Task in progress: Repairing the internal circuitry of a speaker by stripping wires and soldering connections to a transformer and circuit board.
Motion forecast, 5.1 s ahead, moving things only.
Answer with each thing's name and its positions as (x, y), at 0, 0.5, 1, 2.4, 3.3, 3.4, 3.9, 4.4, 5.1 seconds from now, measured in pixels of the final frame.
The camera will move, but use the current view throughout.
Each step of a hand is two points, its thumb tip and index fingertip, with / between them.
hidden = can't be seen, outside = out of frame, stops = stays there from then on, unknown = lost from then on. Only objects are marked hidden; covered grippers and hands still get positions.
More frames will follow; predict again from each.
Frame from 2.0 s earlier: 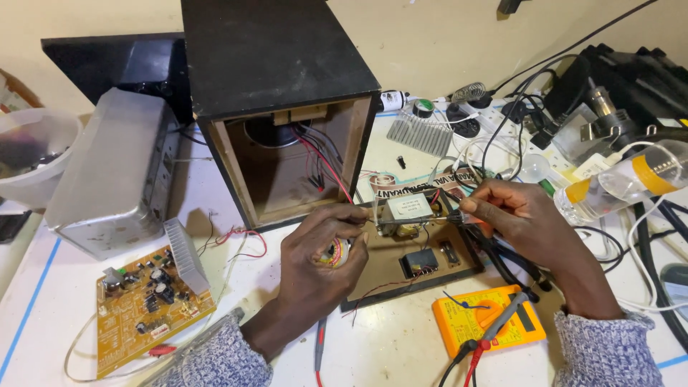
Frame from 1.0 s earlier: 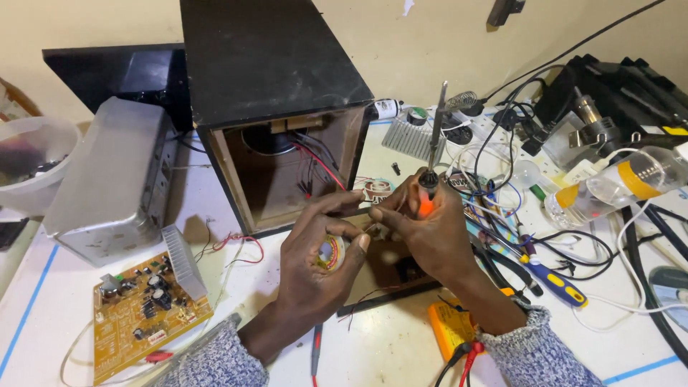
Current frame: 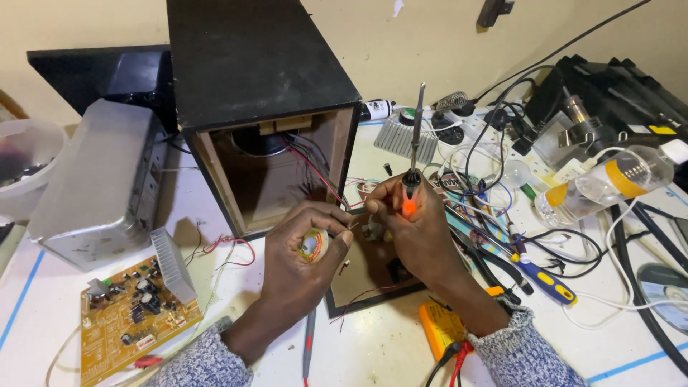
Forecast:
soldering iron with translucent handle: (411, 180) (427, 185) (418, 193) (441, 173) (461, 219) (458, 222) (450, 224) stops
solder wire spool: (312, 246) (330, 269) (316, 245) (319, 254) (322, 259) stops
left hand: (347, 231)/(344, 238) (363, 254)/(363, 255) (348, 230)/(345, 238) (362, 240)/(360, 237) (364, 246)/(363, 244) stops
right hand: (371, 202)/(384, 204) (375, 201)/(385, 208) (363, 216)/(373, 217) (405, 202)/(415, 201) (477, 217)/(464, 213) (475, 219)/(462, 211) (466, 226)/(455, 215) stops

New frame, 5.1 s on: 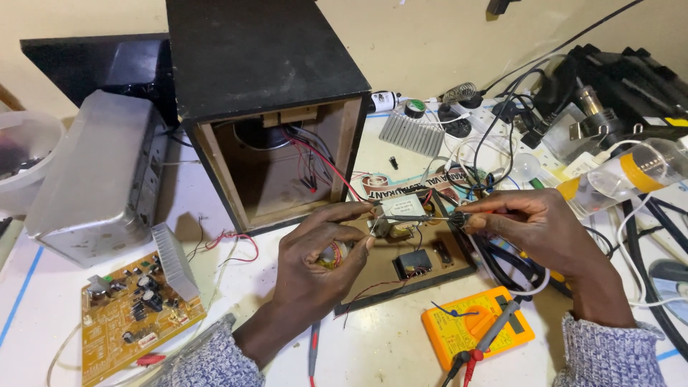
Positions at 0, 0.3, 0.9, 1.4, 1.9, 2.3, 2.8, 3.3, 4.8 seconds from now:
soldering iron with translucent handle: (458, 219) (458, 220) (499, 169) (485, 165) (537, 142) (552, 149) (566, 134) (453, 205) (358, 270)
solder wire spool: (331, 255) (332, 255) (332, 256) (325, 250) (305, 262) (288, 286) (284, 281) (280, 276) (280, 276)
left hand: (373, 239)/(372, 239) (373, 240)/(370, 239) (373, 243)/(370, 240) (365, 237)/(363, 238) (346, 245)/(347, 243) (306, 272)/(303, 276) (349, 282)/(343, 266) (369, 298)/(378, 259) (353, 283)/(366, 289)
right hand: (473, 222)/(462, 210) (471, 222)/(462, 211) (507, 184)/(510, 174) (497, 182)/(504, 159) (525, 164)/(538, 162) (528, 158)/(544, 183) (574, 170)/(547, 152) (440, 267)/(453, 242) (438, 173)/(443, 171)

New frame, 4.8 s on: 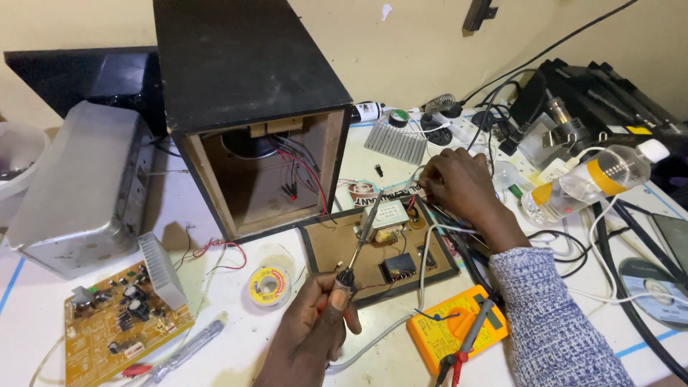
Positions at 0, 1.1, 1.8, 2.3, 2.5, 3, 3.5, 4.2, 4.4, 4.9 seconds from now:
soldering iron with translucent handle: (345, 278) (354, 244) (358, 233) (361, 232) (356, 232) (363, 233) (360, 236) (359, 236) stops
small metal blade: hidden hidden hidden hidden (426, 161) (408, 170) (412, 181) (406, 161) (397, 164) (407, 157)
left hand: (340, 292)/(353, 297) (360, 256)/(361, 257) (366, 245)/(366, 248) (364, 241)/(367, 252) (363, 240)/(365, 250) (361, 234)/(366, 246) (355, 233)/(372, 248) (348, 227)/(379, 251) (342, 225)/(372, 256) (338, 224)/(373, 247)
right hand: (421, 183)/(427, 181) (429, 188)/(423, 190) (443, 201)/(424, 185) (433, 181)/(428, 180) (432, 159)/(432, 150) (414, 170)/(416, 167) (417, 170)/(426, 155) (411, 167)/(413, 162) (402, 172)/(401, 167) (417, 163)/(415, 157)

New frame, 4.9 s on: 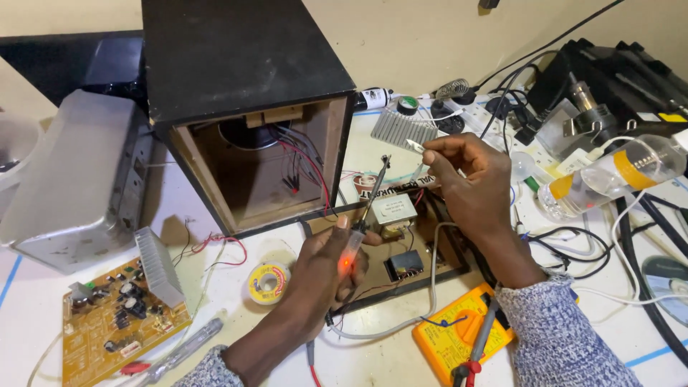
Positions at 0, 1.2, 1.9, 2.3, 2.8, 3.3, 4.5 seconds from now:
small metal blade: (416, 146) (407, 153) (414, 151) (418, 150) (392, 176) (398, 175) (400, 172)
left hand: (342, 217)/(378, 241) (362, 228)/(365, 237) (364, 233)/(358, 237) (369, 239)/(360, 238) (375, 245)/(358, 237) (366, 234)/(360, 235) (364, 233)/(355, 236)
right hand: (427, 153)/(424, 146) (419, 157)/(416, 151) (427, 153)/(424, 147) (429, 153)/(441, 146) (411, 171)/(428, 170) (415, 175)/(428, 180) (408, 177)/(408, 169)

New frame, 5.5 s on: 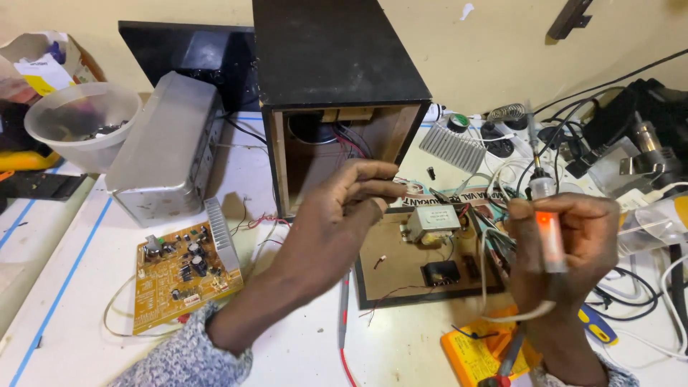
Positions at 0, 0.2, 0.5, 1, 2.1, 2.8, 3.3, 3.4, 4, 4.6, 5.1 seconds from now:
soldering iron with translucent handle: (541, 178) (544, 180) (526, 181) (496, 185) (448, 186) (461, 185) (457, 185) (457, 185) (494, 180) (509, 229) (508, 229)
solder wire spool: (321, 267) (321, 267) (321, 267) (321, 267) hidden hidden (370, 231) (373, 231) (389, 256) stops
red speaker wire: (360, 152) (360, 152) (360, 152) (373, 169) (381, 165) (401, 174) (396, 172) (396, 172) (397, 168) stops
left hand: (381, 205)/(397, 171) (345, 202)/(357, 191) (343, 291)/(347, 225) (378, 216)/(372, 203) (399, 214)/(397, 218) (343, 235)/(347, 236) (401, 239)/(402, 239) (399, 237)/(401, 234) (399, 230)/(398, 235) stops
right hand: (515, 206)/(547, 204) (560, 193)/(566, 192) (531, 199)/(523, 191) (493, 204)/(489, 195) (425, 216)/(441, 194) (439, 212)/(447, 190) (437, 212)/(444, 189) (438, 212)/(444, 188) (524, 196)/(503, 167) (556, 218)/(554, 224) (556, 214)/(557, 221)

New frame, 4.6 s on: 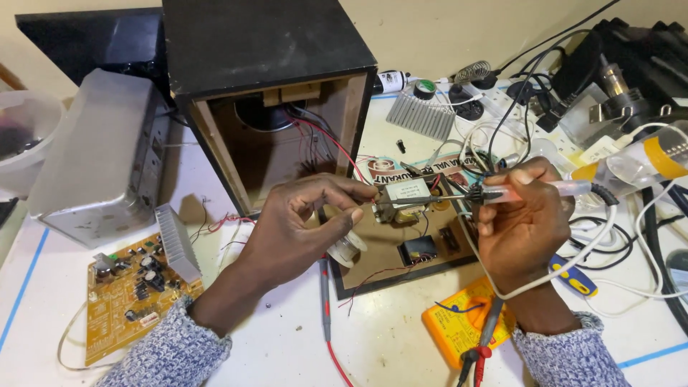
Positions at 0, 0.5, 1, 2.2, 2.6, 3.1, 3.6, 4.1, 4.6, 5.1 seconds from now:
soldering iron with translucent handle: (477, 195) (477, 195) (475, 196) (417, 156) (411, 158) (478, 175) (468, 186) (464, 186) (464, 185) (544, 121)
red speaker wire: (341, 148) (338, 146) (338, 147) (340, 148) (343, 145) (341, 136) (341, 134) (342, 133) (342, 132) (332, 139)
left hand: (357, 212)/(358, 220) (357, 214)/(358, 221) (358, 214)/(358, 225) (362, 210)/(361, 221) (369, 209)/(364, 219) (362, 208)/(360, 214) (359, 209)/(353, 217) (358, 208)/(352, 219) (358, 209)/(350, 219) (344, 215)/(341, 223)
right hand: (523, 178)/(521, 184) (523, 173)/(524, 180) (520, 174)/(523, 185) (385, 203)/(406, 165) (386, 199)/(403, 169) (520, 170)/(491, 163) (510, 176)/(491, 178) (506, 173)/(487, 178) (506, 173)/(486, 177) (561, 118)/(571, 116)

